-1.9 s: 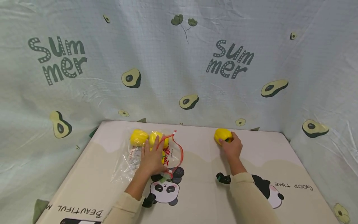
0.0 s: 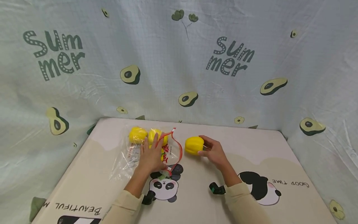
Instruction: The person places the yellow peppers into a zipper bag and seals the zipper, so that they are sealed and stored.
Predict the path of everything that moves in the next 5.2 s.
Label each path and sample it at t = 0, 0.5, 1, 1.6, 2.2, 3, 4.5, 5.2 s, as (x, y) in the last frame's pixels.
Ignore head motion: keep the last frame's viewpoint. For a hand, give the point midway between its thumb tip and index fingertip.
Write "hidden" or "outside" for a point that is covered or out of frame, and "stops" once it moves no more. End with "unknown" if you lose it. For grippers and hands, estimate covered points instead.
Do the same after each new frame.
yellow bell pepper: (194, 146) (186, 150) (175, 153) (173, 153) (171, 153) (168, 153) (164, 152) (162, 152)
right hand: (196, 144) (188, 148) (176, 151) (173, 150) (171, 150) (169, 149) (168, 150) (165, 150)

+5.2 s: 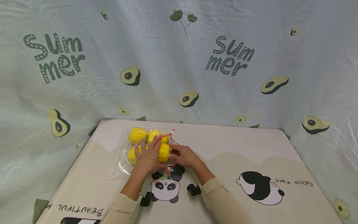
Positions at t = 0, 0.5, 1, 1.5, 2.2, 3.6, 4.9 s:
yellow bell pepper: (163, 153) (162, 152) (161, 154) (161, 154) (158, 154) (156, 155) (154, 151)
right hand: (166, 151) (165, 149) (163, 150) (161, 151) (159, 152) (156, 153) (175, 129)

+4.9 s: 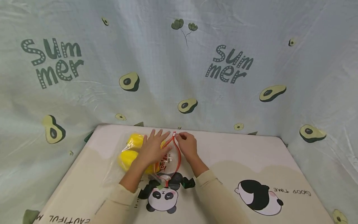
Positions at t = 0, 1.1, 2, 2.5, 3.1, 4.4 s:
left hand: (169, 141) (170, 133) (168, 130) stops

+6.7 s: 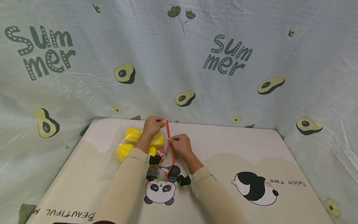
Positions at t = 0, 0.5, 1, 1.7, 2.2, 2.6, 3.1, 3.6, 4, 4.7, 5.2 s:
right hand: (167, 140) (167, 141) (167, 143) (167, 144) (167, 146) (167, 147) (168, 149) (168, 151) (168, 152) (168, 154) (169, 156)

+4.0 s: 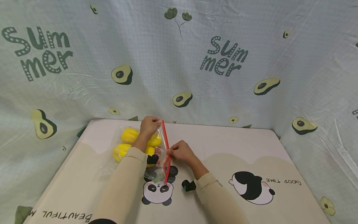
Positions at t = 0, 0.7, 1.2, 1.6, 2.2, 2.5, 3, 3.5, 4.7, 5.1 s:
right hand: (166, 153) (166, 154) (166, 156) (166, 158) (165, 159) (165, 159) (165, 162) (165, 164) (166, 171) (167, 173)

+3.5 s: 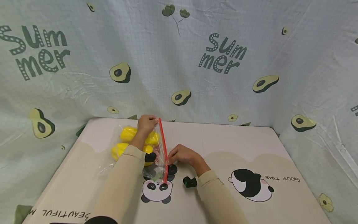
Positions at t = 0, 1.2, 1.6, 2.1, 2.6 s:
right hand: (164, 162) (165, 169) (166, 171) stops

